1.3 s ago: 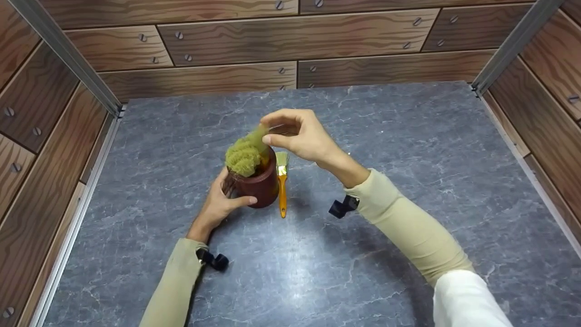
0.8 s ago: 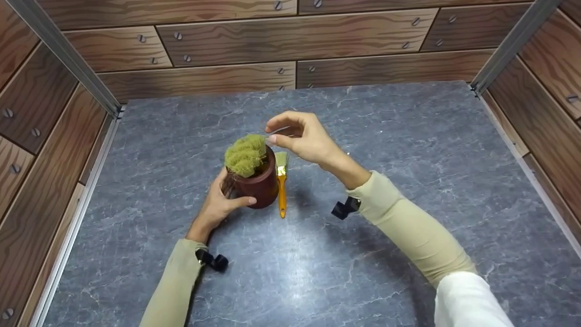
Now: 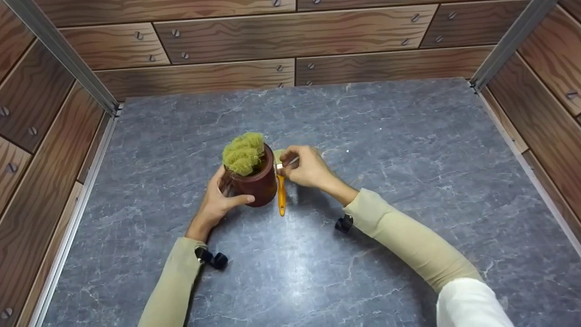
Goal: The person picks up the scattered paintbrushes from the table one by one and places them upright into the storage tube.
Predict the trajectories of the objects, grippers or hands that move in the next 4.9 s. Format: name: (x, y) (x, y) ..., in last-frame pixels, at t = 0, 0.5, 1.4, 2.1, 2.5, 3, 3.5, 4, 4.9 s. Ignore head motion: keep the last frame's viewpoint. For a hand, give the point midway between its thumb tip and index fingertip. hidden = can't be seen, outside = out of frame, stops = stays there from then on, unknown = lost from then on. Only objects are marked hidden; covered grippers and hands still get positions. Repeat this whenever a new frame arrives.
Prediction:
orange-handled paintbrush: (281, 182) (281, 182) (290, 180) (288, 179) (289, 177) (294, 151) (288, 134) (272, 126) (258, 132)
right hand: (290, 172) (293, 184) (302, 183) (297, 186) (298, 183) (302, 159) (296, 145) (279, 138) (267, 140)

